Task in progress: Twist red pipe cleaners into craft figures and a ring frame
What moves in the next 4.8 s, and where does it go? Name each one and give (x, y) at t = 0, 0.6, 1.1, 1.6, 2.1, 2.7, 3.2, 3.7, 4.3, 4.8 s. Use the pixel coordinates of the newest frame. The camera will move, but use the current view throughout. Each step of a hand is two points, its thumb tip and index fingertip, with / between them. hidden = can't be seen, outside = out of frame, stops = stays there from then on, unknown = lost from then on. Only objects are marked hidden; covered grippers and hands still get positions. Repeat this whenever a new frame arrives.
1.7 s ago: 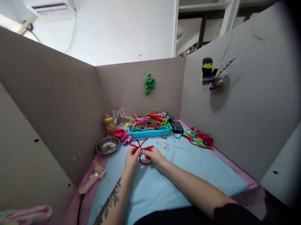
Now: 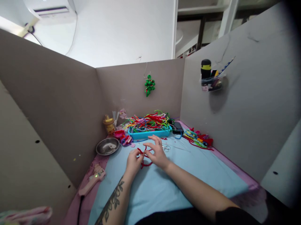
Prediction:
red pipe cleaner figure with ring: (145, 156) (144, 159) (144, 155) (142, 154) (141, 154) (143, 156) (145, 157) (139, 154) stops
left hand: (143, 154)/(143, 157) (146, 159)/(147, 157) (142, 152)/(142, 154) (138, 149)/(137, 153) unknown
right hand: (147, 150)/(145, 145) (144, 154)/(141, 155) (151, 145)/(151, 136) (146, 147)/(147, 149) (146, 154)/(148, 157) (149, 146)/(149, 147) (145, 149)/(144, 148) (147, 145)/(146, 143) (147, 150)/(146, 150) (166, 139)/(165, 140)

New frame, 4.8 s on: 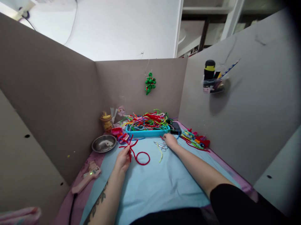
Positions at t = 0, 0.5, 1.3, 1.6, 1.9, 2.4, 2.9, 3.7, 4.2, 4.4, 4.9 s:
red pipe cleaner figure with ring: (135, 152) (139, 155) (139, 154) stops
short red pipe cleaner piece: (163, 137) (142, 151) (143, 149) (145, 150) (146, 151) (149, 154) (147, 152) (146, 151) (146, 152) (143, 148) (147, 150)
left hand: (130, 146)/(130, 147) (139, 150)/(139, 152) (137, 150)/(138, 150) (139, 151)/(140, 151) (140, 151)/(139, 153) (142, 152)/(142, 153) (141, 150)/(140, 152) (140, 150)/(139, 151) (140, 150)/(139, 152) (137, 149)/(137, 149) (140, 150)/(138, 151)
right hand: (163, 139)/(162, 140) (140, 155)/(142, 153) (142, 153)/(140, 153) (144, 152)/(143, 153) (144, 153)/(143, 152) (144, 155)/(145, 155) (145, 153)/(146, 153) (144, 153)/(145, 155) (146, 152)/(146, 151) (162, 141)/(159, 140) (164, 149)/(164, 145)

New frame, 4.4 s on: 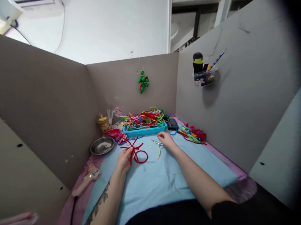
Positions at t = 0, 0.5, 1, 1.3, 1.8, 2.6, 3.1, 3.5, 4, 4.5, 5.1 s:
small silver scissors: (159, 144) (157, 143) (156, 142) (152, 140) (153, 142) (157, 146) stops
short red pipe cleaner piece: (139, 147) (142, 148) (142, 147) (138, 144) (137, 145) (143, 148) (153, 140) stops
long red pipe cleaner: (195, 142) (195, 142) (195, 142) (195, 142) (195, 142) (195, 142) (195, 142) (192, 138) (161, 134) (148, 149) (150, 149)
left hand: (134, 148)/(133, 148) (136, 149)/(135, 150) (136, 148)/(134, 150) (132, 147)/(132, 146) (132, 147)/(132, 146) (137, 148)/(137, 148) (136, 149)/(136, 147) (135, 148)/(135, 148) (133, 147)/(133, 148) (139, 150)/(139, 152) (140, 149)/(140, 152)
right hand: (158, 138)/(156, 137) (161, 145)/(162, 142) (161, 141)/(160, 142) (150, 146)/(151, 148) unknown

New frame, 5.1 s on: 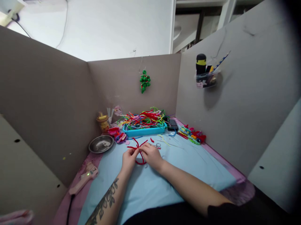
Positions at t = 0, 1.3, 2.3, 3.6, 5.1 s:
long red pipe cleaner: (150, 149) (145, 152) (145, 153) (145, 150) (141, 156)

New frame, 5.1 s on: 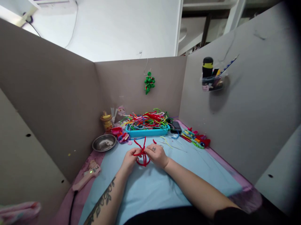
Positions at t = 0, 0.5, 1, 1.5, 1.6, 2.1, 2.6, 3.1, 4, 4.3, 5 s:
red pipe cleaner figure with ring: (143, 154) (144, 151) (143, 153) (143, 159) (143, 155) (142, 156) (142, 156) (144, 157) (147, 153) (146, 155) (148, 151)
long red pipe cleaner: (145, 156) (150, 145) (150, 150) (150, 165) (150, 157) (144, 161) (144, 161) (146, 161) (151, 158) (149, 160) (154, 151)
left hand: (141, 149)/(142, 153) (140, 149)/(139, 147) (143, 151)/(143, 151) (144, 158)/(142, 156) (143, 155)/(142, 150) (142, 153)/(143, 156) (142, 155)/(144, 157) (144, 157)/(145, 158) (144, 147)/(145, 146) (145, 150)/(145, 145) (143, 149)/(141, 147)
right hand: (146, 152)/(143, 153) (147, 147)/(149, 148) (144, 153)/(145, 153) (144, 162)/(145, 162) (144, 155)/(146, 156) (146, 155)/(142, 154) (146, 155)/(142, 154) (146, 157)/(145, 158) (148, 150)/(149, 150) (147, 151)/(148, 152) (151, 152)/(150, 151)

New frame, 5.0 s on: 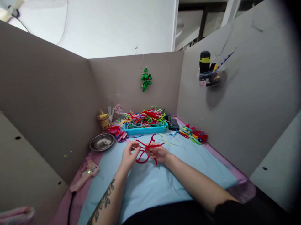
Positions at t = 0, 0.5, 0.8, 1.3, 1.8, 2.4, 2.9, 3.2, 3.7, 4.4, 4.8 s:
red pipe cleaner figure with ring: (146, 149) (146, 152) (143, 150) (145, 153) (145, 150) (145, 149) (143, 150) (143, 151) (143, 151) (141, 151) (140, 150)
long red pipe cleaner: (152, 149) (152, 152) (151, 151) (153, 153) (153, 151) (154, 150) (153, 152) (152, 153) (149, 152) (150, 152) (146, 147)
left hand: (141, 147)/(139, 145) (147, 151)/(144, 152) (144, 149)/(143, 150) (140, 150)/(140, 152) (140, 148)/(139, 144) (141, 150)/(139, 155) (142, 151)/(142, 149) (143, 151)/(142, 154) (143, 150)/(142, 152) (140, 148)/(140, 149) (139, 148)/(138, 147)
right hand: (149, 149)/(148, 149) (148, 152)/(149, 151) (143, 148)/(145, 149) (144, 153)/(147, 154) (146, 148)/(150, 150) (146, 147)/(150, 150) (144, 150)/(145, 150) (143, 151)/(144, 150) (147, 142)/(147, 143) (146, 145)/(148, 146) (145, 148)/(145, 148)

